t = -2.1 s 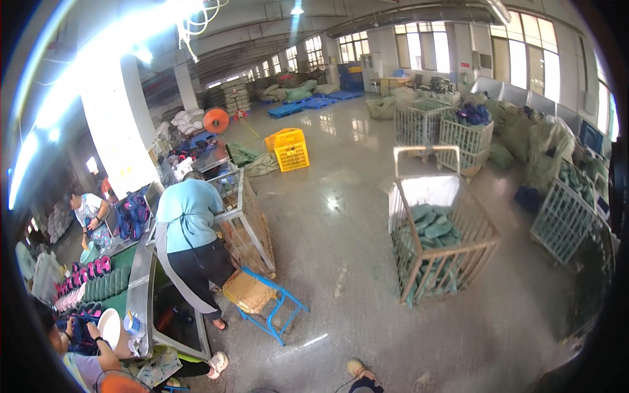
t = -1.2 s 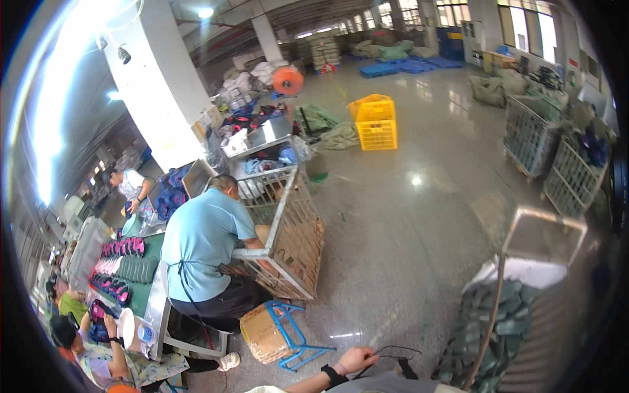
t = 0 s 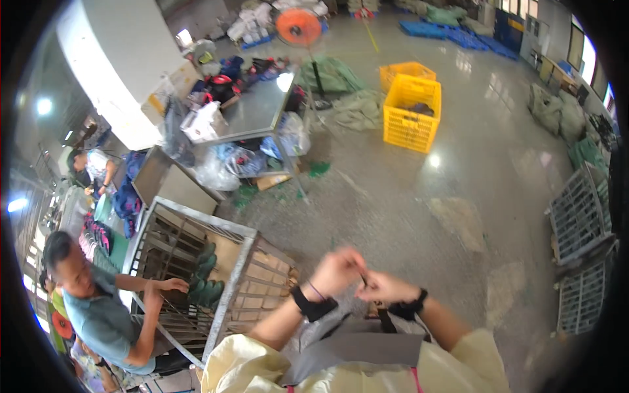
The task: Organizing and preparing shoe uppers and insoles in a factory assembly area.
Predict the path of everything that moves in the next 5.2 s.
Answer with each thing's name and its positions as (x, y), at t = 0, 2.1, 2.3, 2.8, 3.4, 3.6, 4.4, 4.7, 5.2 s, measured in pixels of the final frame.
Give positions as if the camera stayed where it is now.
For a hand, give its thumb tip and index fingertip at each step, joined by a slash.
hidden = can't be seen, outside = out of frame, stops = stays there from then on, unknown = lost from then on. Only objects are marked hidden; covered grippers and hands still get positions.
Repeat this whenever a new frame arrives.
stack of navy and pink shoe uppers: hidden (403, 105) (403, 105) (409, 115) (403, 97) (403, 84) (288, 58) (267, 66) (246, 106)
stack of navy and pink shoe uppers: (423, 109) (423, 109) (423, 109) (432, 117) (419, 97) (425, 84) (333, 46) (293, 48) (268, 86)
black tie cord: (365, 280) hidden (365, 138) hidden hidden hidden (309, 120) (294, 130) (284, 110)
left hand: (359, 271)/(359, 268) (378, 99)/(379, 104) (368, 136)/(367, 140) (406, 109)/(404, 113) (404, 121)/(404, 125) (396, 122)/(392, 126) (312, 118)/(297, 122) (284, 124)/(275, 134) (284, 107)/(275, 113)
right hand: (363, 294)/(358, 273) (402, 105)/(404, 108) (418, 112)/(420, 115) (422, 135)/(421, 138) (420, 100)/(422, 102) (418, 69)/(420, 71) outside (263, 20)/(266, 22) (231, 75)/(228, 75)

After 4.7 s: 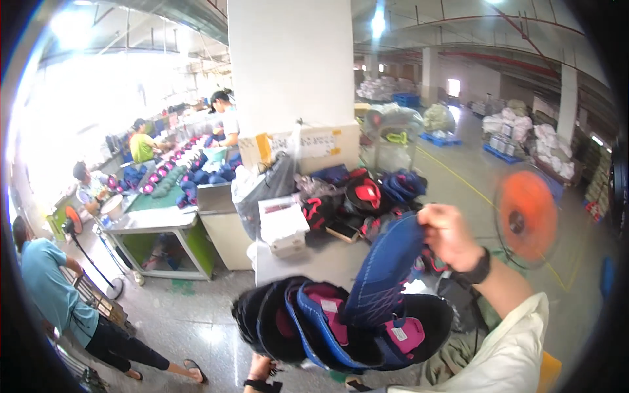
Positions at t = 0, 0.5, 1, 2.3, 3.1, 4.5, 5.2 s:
stack of navy and pink shoe uppers: (290, 319) (307, 280) (300, 270) (297, 267) (297, 284) (298, 294) (290, 277)
stack of navy and pink shoe uppers: (398, 329) (372, 282) (366, 283) (365, 275) (361, 269) (357, 264) (359, 263)
black tie cord: (272, 368) (304, 345) hidden (258, 284) hidden hidden hidden
left hand: (276, 354)/(265, 344) (309, 344)/(299, 333) (319, 306)/(302, 285) (270, 285)/(266, 276) (298, 272)/(297, 273) (308, 268)/(305, 267) (324, 262)/(324, 262)
right hand: (423, 211)/(422, 224) (349, 217)/(352, 211) (383, 327)/(382, 298) (388, 264)/(387, 262) (365, 245)/(359, 240) (328, 232)/(329, 236) (332, 259)/(335, 256)

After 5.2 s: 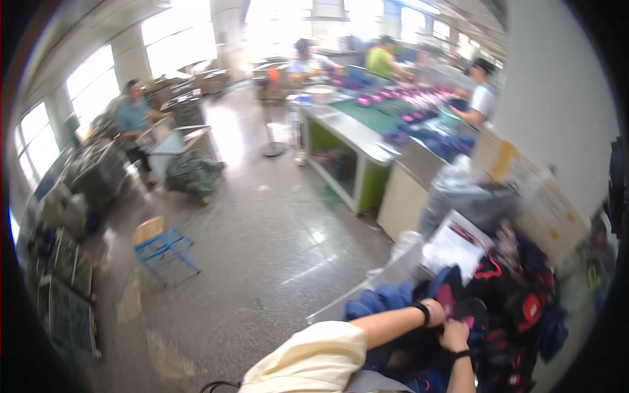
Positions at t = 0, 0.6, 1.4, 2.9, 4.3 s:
stack of navy and pink shoe uppers: (398, 300) (398, 300) (390, 308) (398, 321) (393, 316)
stack of navy and pink shoe uppers: (447, 359) (454, 357) (442, 367) (448, 374) (450, 355)
left hand: (433, 324)/(434, 323) (432, 326)/(432, 321) (431, 329)/(431, 328) (429, 303)/(427, 302) (422, 315)/(427, 305)
right hand: (440, 331)/(446, 330) (456, 347)/(460, 348) (460, 345)/(460, 346) (503, 354)/(498, 359) (444, 293)/(444, 300)

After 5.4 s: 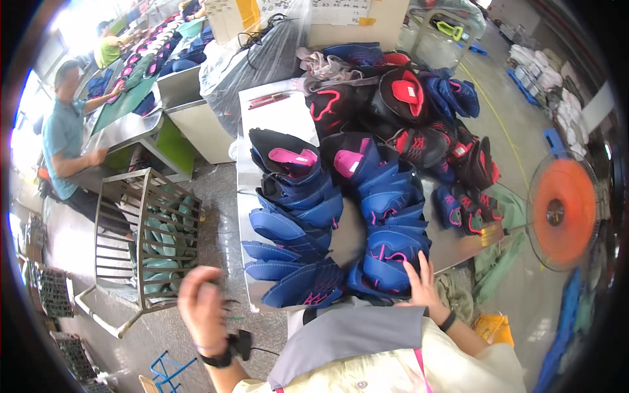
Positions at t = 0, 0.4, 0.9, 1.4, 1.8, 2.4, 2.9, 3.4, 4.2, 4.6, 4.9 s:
stack of navy and pink shoe uppers: (293, 224) (294, 224) (294, 234) (293, 235) (293, 235) (293, 235) (293, 235) (308, 230) (249, 292) outside outside
stack of navy and pink shoe uppers: (388, 211) (389, 215) (408, 211) (399, 212) stops
black tie cord: hidden (357, 289) (357, 289) (339, 293) (350, 300) (332, 301) (343, 301) (339, 310) (270, 369) outside outside
left hand: (219, 292)/(219, 279) (340, 302)/(346, 286) (335, 300)/(338, 291) (351, 314)/(359, 302) (351, 315)/(356, 306) (333, 323)/(325, 306) (341, 312)/(343, 309) (334, 331)/(332, 326) outside outside outside
right hand: (399, 301)/(408, 264) (421, 277)/(411, 257) (444, 267)/(442, 248) (420, 289)/(419, 281) (372, 316)/(369, 308) (349, 313)/(345, 306) (333, 248)/(326, 237) (286, 174)/(263, 159) (313, 118)/(310, 124) (185, 365)/(176, 369) outside

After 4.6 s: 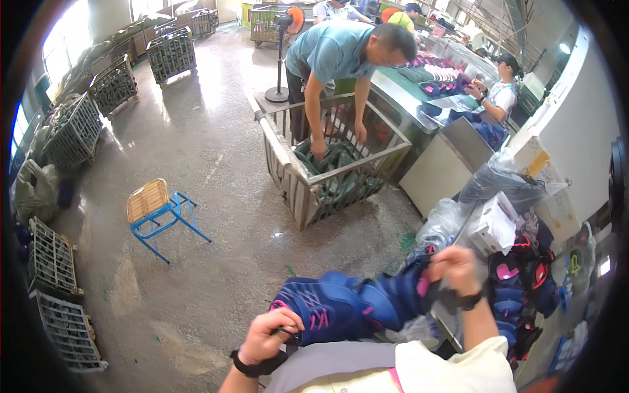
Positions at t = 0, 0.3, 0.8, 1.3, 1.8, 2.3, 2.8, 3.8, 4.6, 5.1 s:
stack of navy and pink shoe uppers: (354, 303) (221, 255) (159, 156) (190, 93) (213, 61) (208, 38) (238, 26) (296, 14) (354, 13) (351, 15)
black tie cord: (285, 332) (210, 272) hidden hidden hidden hidden hidden (289, 8) (343, 20) (324, 14)
left hand: (296, 328)/(295, 331) (221, 300)/(223, 290) (162, 199)/(164, 201) (166, 111)/(167, 113) (192, 67)/(192, 70) (204, 45)/(204, 46) (231, 29)/(231, 30) (292, 9)/(292, 11) (368, 13)/(367, 15) (327, 17)/(329, 16)
right hand: (438, 267)/(435, 262) (221, 283)/(221, 280) (138, 178)/(136, 176) (170, 114)/(169, 112) (191, 66)/(192, 67) (203, 44)/(203, 47) (230, 30)/(229, 32) (306, 18)/(304, 19) (342, 20)/(343, 21) (317, 13)/(317, 13)

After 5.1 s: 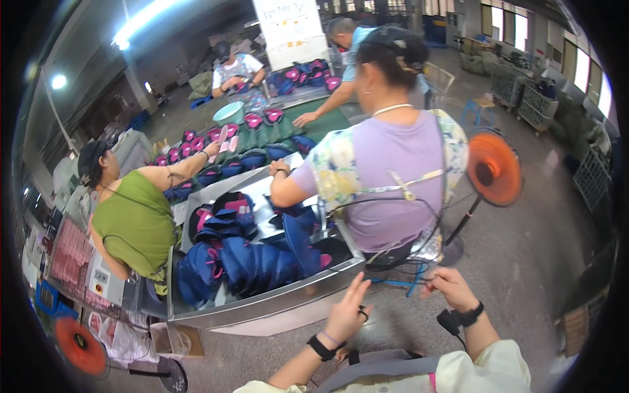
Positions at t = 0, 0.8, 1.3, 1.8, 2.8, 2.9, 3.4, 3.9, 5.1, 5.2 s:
black tie cord: (398, 280) (534, 293) (552, 207) (518, 150) (482, 90) (475, 83) (439, 54) (420, 44) (353, 59) (352, 59)
left hand: (367, 308)/(366, 285) (540, 294)/(536, 294) (549, 189)/(552, 193) (501, 138)/(501, 142) (482, 92)/(482, 92) (475, 84)/(475, 83) (439, 53)/(438, 54) (419, 44)/(419, 45) (348, 56)/(343, 58) (347, 56)/(343, 58)
right hand: (431, 280)/(427, 285) (534, 319)/(534, 318) (554, 218)/(547, 216) (535, 158)/(532, 158) (484, 89)/(484, 90) (478, 82)/(476, 82) (455, 42)/(454, 35) (433, 31)/(437, 27) (370, 51)/(369, 52) (369, 50)/(368, 52)

